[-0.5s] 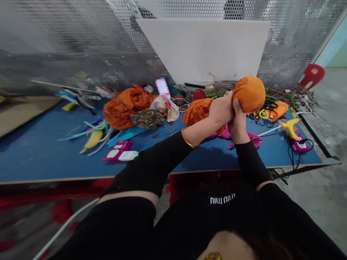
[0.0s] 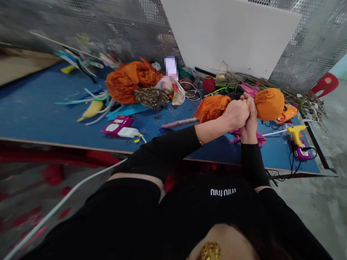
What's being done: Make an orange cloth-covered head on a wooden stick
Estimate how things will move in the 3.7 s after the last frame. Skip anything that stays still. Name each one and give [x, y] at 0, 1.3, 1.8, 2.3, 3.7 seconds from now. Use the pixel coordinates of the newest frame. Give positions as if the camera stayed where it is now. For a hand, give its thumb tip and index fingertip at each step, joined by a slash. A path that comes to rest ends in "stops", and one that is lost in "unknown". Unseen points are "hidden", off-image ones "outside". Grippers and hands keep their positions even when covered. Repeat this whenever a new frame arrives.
wooden stick with orange cloth-covered head: [215, 109] [240, 121] [242, 115] [244, 107] [244, 131]
left hand: [249, 109]/[248, 105] [230, 127]/[231, 110] [225, 108]/[214, 84] [214, 114]/[194, 82] [207, 100]/[214, 104]
right hand: [249, 101]/[247, 96] [279, 104]/[275, 113] unknown

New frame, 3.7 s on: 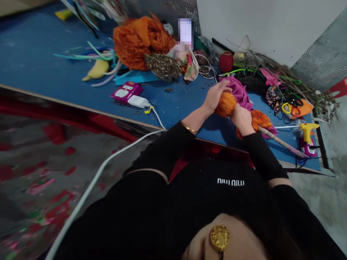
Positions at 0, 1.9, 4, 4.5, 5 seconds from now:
wooden stick with orange cloth-covered head: [257, 121] [274, 120] hidden [214, 101] [214, 100]
left hand: [227, 81]/[232, 87] [234, 103]/[235, 88] unknown
right hand: [234, 111]/[235, 109] [243, 104]/[248, 101] [256, 124]/[248, 124] [268, 112]/[267, 109] [248, 96]/[247, 103]

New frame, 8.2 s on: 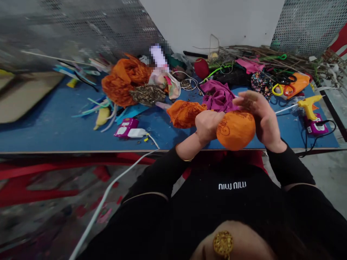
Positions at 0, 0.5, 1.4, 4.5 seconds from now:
wooden stick with orange cloth-covered head: [187, 114] [184, 118] [199, 111] [210, 116]
left hand: [226, 118]/[221, 123] [226, 118]/[224, 121] [230, 108]/[229, 106] [229, 105]/[232, 102]
right hand: [253, 114]/[235, 102] [241, 101]/[236, 97] unknown

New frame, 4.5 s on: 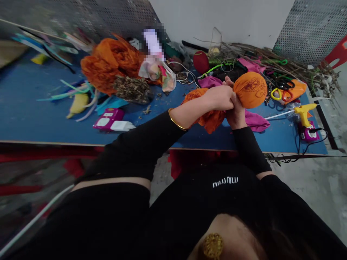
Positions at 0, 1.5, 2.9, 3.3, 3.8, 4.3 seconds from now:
wooden stick with orange cloth-covered head: [209, 116] [217, 112] [210, 107] [203, 105] stops
left hand: [229, 106]/[231, 103] [248, 106]/[246, 101] [239, 107]/[239, 103] [230, 107]/[231, 100] [232, 105]/[232, 106] [230, 107]/[233, 107]
right hand: [230, 91]/[224, 85] [232, 89]/[229, 91] [262, 104]/[263, 92] [233, 112]/[241, 98] [237, 97]/[233, 95] [239, 97]/[234, 96]

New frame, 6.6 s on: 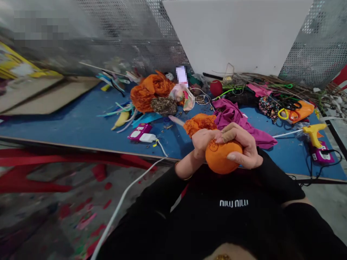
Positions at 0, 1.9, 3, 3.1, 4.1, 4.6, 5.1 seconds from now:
wooden stick with orange cloth-covered head: [201, 125] [216, 128] [209, 126] stops
ball of cream string: [228, 79] [224, 52] [253, 115] [253, 115] [245, 115] [247, 119] [249, 126]
left hand: [219, 135]/[218, 137] [238, 127]/[241, 127] [234, 130]/[235, 126] [234, 131]/[234, 127] [234, 128]/[237, 126] stops
right hand: [227, 160]/[219, 146] [221, 55]/[224, 49] [252, 117]/[257, 113] [252, 117]/[256, 115] [265, 69]/[265, 72] unknown

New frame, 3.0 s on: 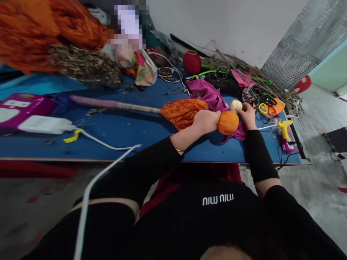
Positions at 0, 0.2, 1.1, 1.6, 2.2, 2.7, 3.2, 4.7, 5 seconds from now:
ball of cream string: [236, 107] [236, 107] [232, 105] [237, 110] [243, 118] [248, 118] [248, 118] hidden hidden
scissors with yellow and red handles: [266, 110] [266, 110] [266, 110] [266, 110] [266, 110] [265, 108] hidden [255, 122] [253, 121]
left hand: [216, 121]/[216, 117] [216, 122]/[215, 117] [216, 119]/[218, 117] [218, 118]/[219, 115] [217, 119]/[219, 116] [217, 120]/[222, 110] [217, 122]/[217, 118] stops
right hand: [235, 108]/[239, 104] [235, 108]/[238, 107] [262, 57]/[261, 61] unknown

